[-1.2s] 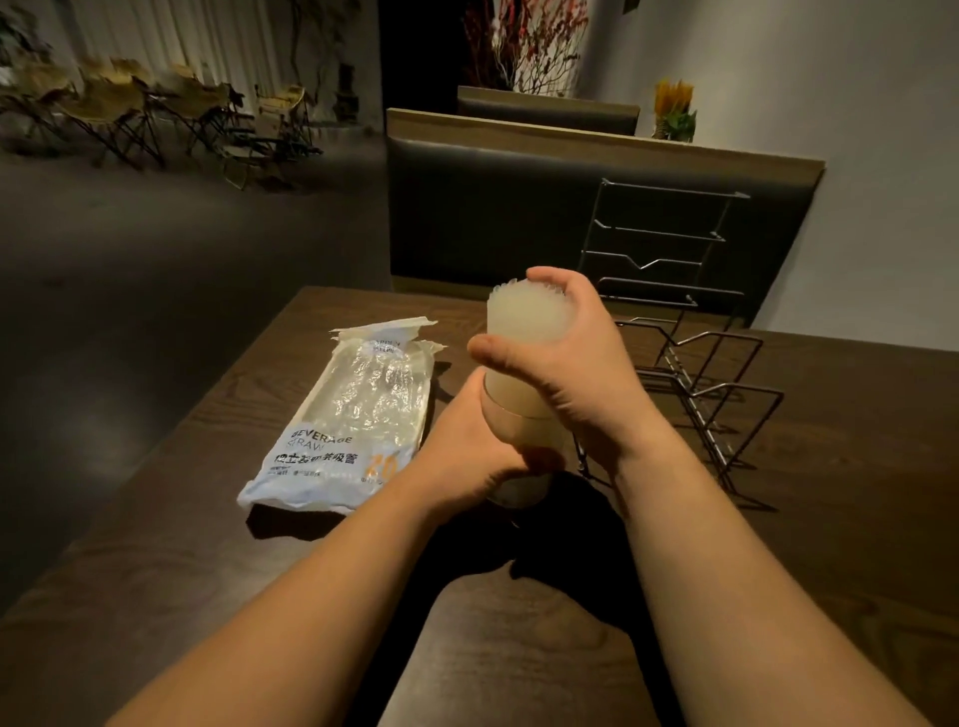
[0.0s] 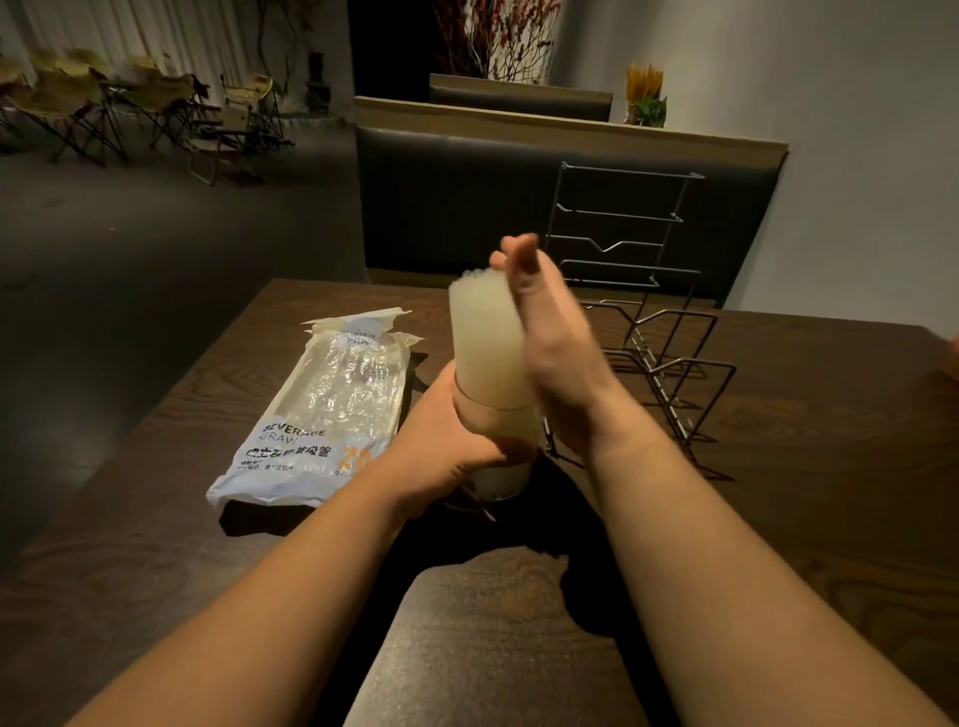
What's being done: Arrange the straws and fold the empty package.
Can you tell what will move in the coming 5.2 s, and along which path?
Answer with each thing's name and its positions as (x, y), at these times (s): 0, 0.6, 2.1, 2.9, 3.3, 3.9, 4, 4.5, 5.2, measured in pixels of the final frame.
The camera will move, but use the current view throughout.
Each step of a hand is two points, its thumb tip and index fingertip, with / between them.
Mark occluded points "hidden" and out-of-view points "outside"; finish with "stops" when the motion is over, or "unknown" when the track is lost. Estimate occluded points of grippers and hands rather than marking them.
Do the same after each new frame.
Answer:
plastic straw package: (327, 409) (327, 409) (327, 409) (333, 419) (277, 397) (294, 391) (288, 448) (278, 433) (298, 427)
left hand: (526, 454)/(498, 373) (525, 452)/(486, 360) (538, 445)/(472, 328) (299, 416)/(268, 455) (228, 383)/(214, 378) (245, 403)/(259, 374) (245, 413)/(242, 410) (201, 417)/(240, 417) (256, 431)/(286, 418)
right hand: (503, 237)/(497, 239) (586, 219)/(512, 256) (595, 230)/(537, 252) (353, 436)/(401, 446) (335, 387)/(346, 426) (367, 429)/(342, 383) (369, 418)/(342, 406) (376, 356)/(336, 402) (337, 430)/(347, 411)

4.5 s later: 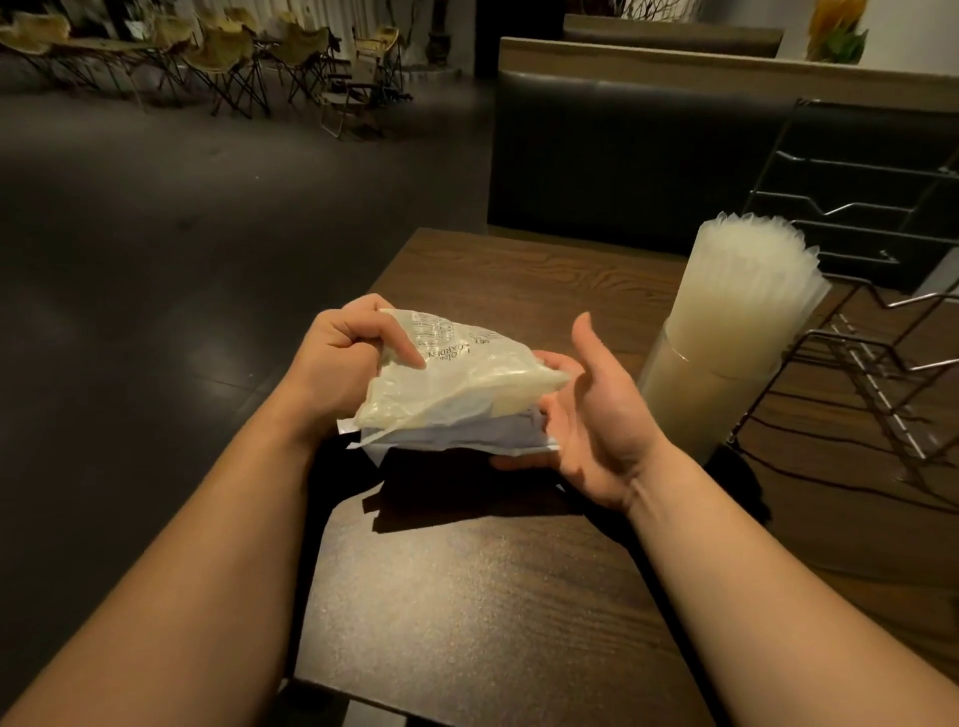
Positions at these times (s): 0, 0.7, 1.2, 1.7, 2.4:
plastic straw package: (454, 384) (474, 381) (466, 335) (450, 386) (67, 404)
left hand: (380, 359)/(428, 364) (448, 380)/(457, 370) (395, 345)/(433, 291) (403, 339)/(403, 362) (44, 441)/(3, 414)
right hand: (569, 316)/(505, 360) (511, 390)/(519, 371) (526, 377)/(519, 319) (496, 402)/(509, 390) (257, 408)/(259, 378)

